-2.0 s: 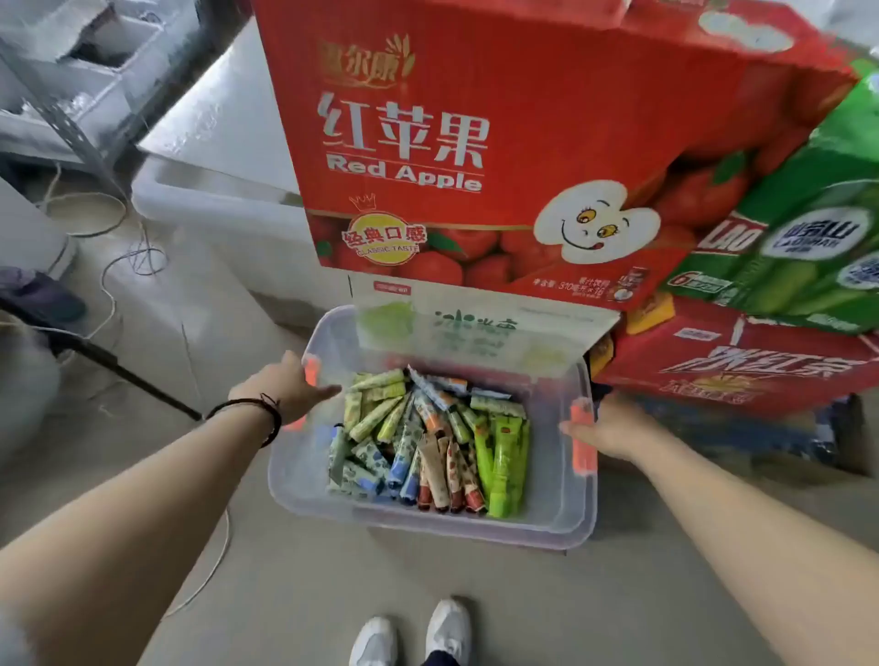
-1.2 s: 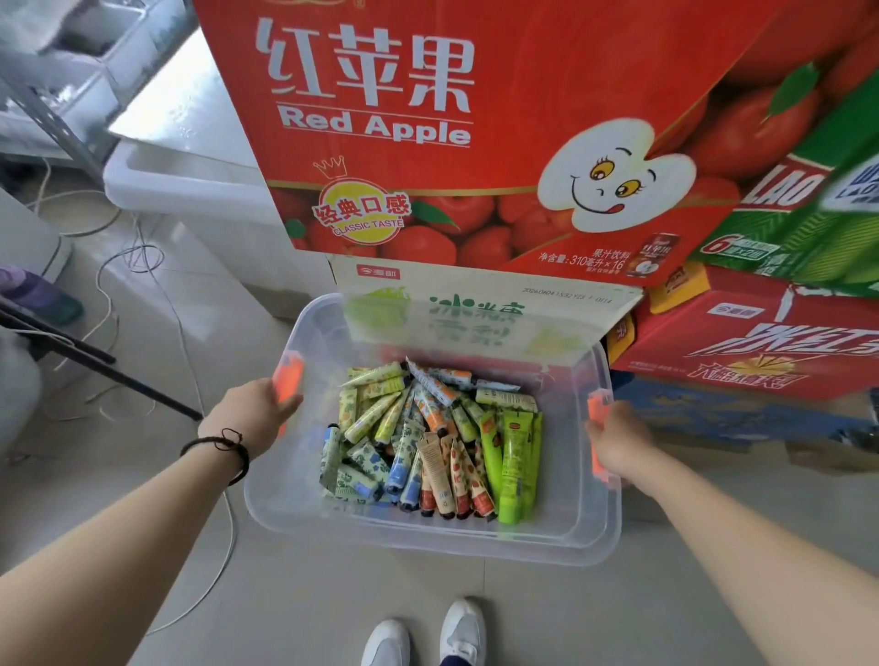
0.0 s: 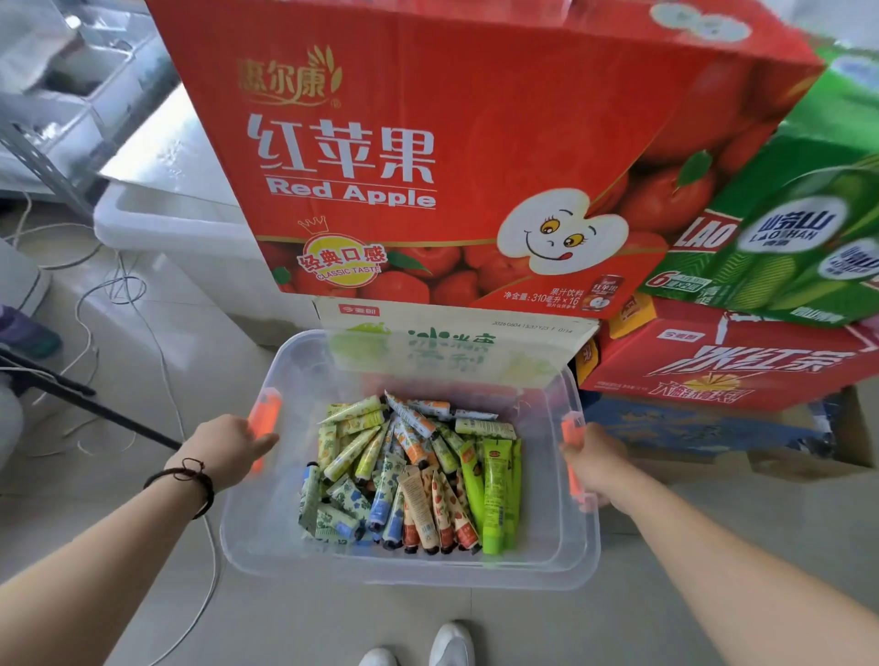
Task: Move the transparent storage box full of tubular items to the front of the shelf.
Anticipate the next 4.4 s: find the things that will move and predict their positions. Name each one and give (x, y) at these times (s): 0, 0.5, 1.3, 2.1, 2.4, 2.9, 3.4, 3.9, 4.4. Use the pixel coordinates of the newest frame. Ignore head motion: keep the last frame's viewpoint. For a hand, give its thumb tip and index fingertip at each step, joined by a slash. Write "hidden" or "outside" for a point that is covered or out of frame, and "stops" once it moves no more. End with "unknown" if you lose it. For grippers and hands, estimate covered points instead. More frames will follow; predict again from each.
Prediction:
transparent storage box with orange handles: (415, 464) (428, 447) (654, 491) outside outside outside outside outside outside
left hand: (270, 432)/(248, 462) (221, 424)/(186, 463) (131, 293)/outside outside outside outside outside outside outside
right hand: (564, 441)/(578, 447) (633, 432)/(646, 439) outside unknown

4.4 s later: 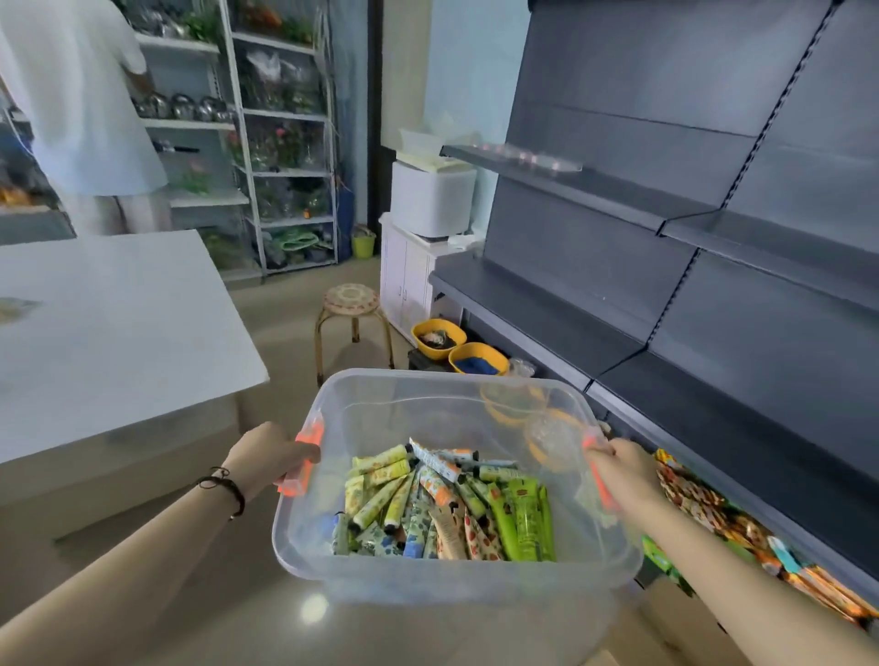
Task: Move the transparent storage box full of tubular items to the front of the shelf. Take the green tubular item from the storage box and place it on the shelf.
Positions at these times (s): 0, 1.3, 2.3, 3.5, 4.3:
transparent storage box with orange handles: (456, 481) (441, 313) (426, 353) stops
bright green tube: (505, 525) (505, 525) (505, 525) (441, 380) (428, 327)
bright green tube: (527, 522) (527, 522) (527, 522) (448, 382) (442, 328)
left hand: (317, 456)/(293, 473) (383, 309)/(378, 313) (380, 348)/(378, 351) (442, 370)/(435, 372) (429, 323)/(428, 320)
right hand: (593, 447)/(601, 475) (497, 318)/(500, 324) (473, 357)/(478, 363) (445, 379)/(451, 377) (440, 308)/(441, 321)

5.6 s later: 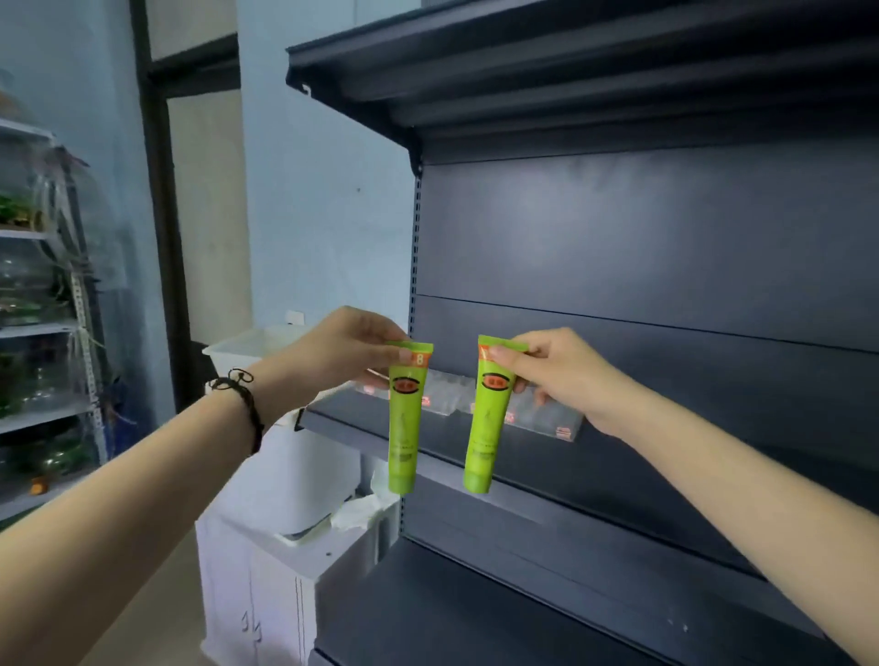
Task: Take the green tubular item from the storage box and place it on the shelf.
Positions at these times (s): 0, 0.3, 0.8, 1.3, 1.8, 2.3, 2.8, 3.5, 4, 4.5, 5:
bright green tube: (405, 417) (524, 363) (568, 360) (572, 364) (576, 364) (578, 370) (578, 380) stops
bright green tube: (488, 415) (602, 364) (594, 344) (587, 358) (592, 352) (593, 357) hidden hidden hidden hidden hidden
left hand: (416, 359)/(414, 358) (518, 313)/(524, 312) (562, 325)/(568, 325) (571, 328)/(577, 327) (573, 322)/(579, 322) (578, 328)/(583, 328) (581, 340)/(582, 338) (488, 370)/(478, 372) outside outside outside
right hand: (487, 349)/(489, 372) (591, 317)/(594, 325) (595, 315)/(602, 314) (585, 331)/(588, 330) (590, 321)/(594, 320) (590, 337)/(587, 334) (580, 332)/(585, 333) (550, 344)/(559, 347) outside outside outside

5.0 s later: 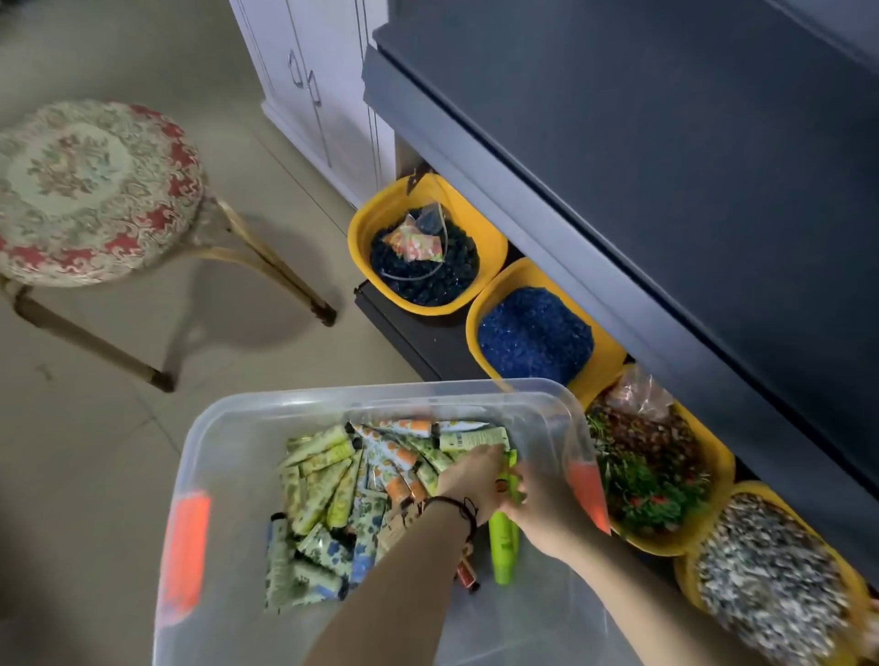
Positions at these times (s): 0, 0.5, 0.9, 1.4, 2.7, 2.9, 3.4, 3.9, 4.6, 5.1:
bright green tube: (504, 529) (459, 512) (424, 499) (421, 493) hidden hidden hidden hidden hidden hidden
bright green tube: hidden (508, 530) (506, 535) (488, 533) hidden hidden hidden hidden hidden hidden
left hand: (503, 500)/(502, 446) (456, 495)/(449, 467) (423, 483)/(414, 455) (421, 475)/(404, 460) unknown
right hand: (496, 495)/(502, 479) (510, 475)/(506, 461) (512, 478)/(512, 453) (464, 502)/(470, 481) unknown

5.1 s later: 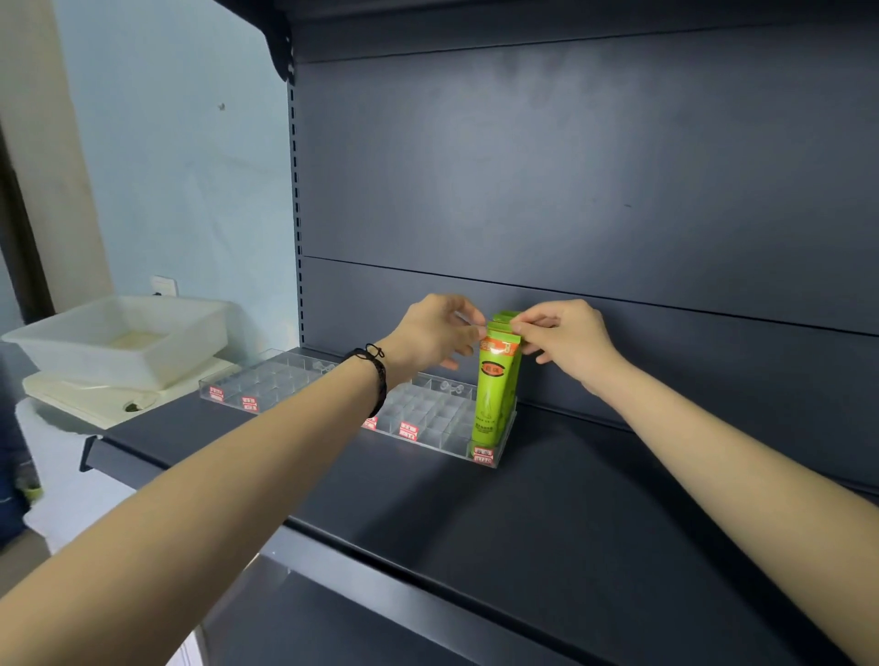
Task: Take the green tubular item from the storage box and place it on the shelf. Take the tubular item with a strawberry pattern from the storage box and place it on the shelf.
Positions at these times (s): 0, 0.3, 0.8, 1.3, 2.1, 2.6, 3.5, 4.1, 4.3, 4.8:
bright green tube: (512, 378) (506, 329) stops
strawberry-patterned tube: outside outside outside outside outside outside outside (178, 506) (311, 370) (417, 324)
strawberry-patterned tube: outside outside outside outside outside outside outside (251, 485) (348, 368) (452, 326)
left hand: (485, 326)/(481, 324) (443, 335)/(437, 328) outside outside outside outside outside (216, 436)/(178, 463) (314, 322)/(291, 347) (414, 290)/(415, 292)
right hand: (514, 325)/(511, 324) (524, 327)/(529, 322) outside outside outside outside outside (291, 454)/(284, 424) (351, 317)/(381, 315) (455, 296)/(472, 294)

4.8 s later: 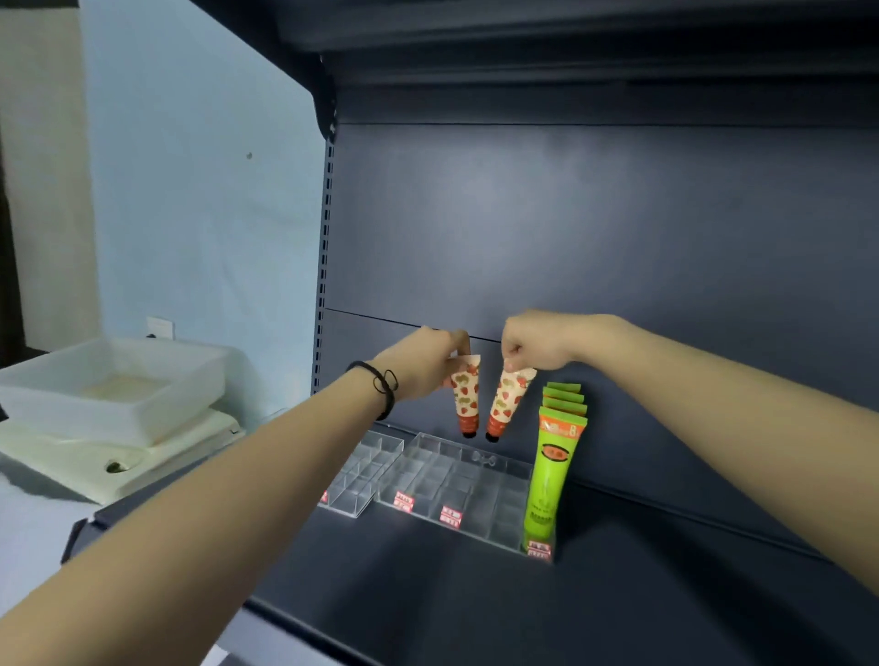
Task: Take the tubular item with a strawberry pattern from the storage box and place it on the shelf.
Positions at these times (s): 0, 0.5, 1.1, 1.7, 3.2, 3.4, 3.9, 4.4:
strawberry-patterned tube: (466, 395) (468, 423) (476, 427) (454, 495) hidden hidden hidden hidden
strawberry-patterned tube: (508, 401) (500, 425) (505, 433) (483, 497) hidden hidden hidden hidden
left hand: (461, 357)/(460, 359) (466, 387)/(462, 391) (472, 388)/(475, 376) (326, 507)/(275, 502) outside outside outside outside
right hand: (505, 366)/(530, 367) (485, 395)/(493, 391) (485, 401)/(500, 392) (356, 490)/(397, 472) outside outside outside outside

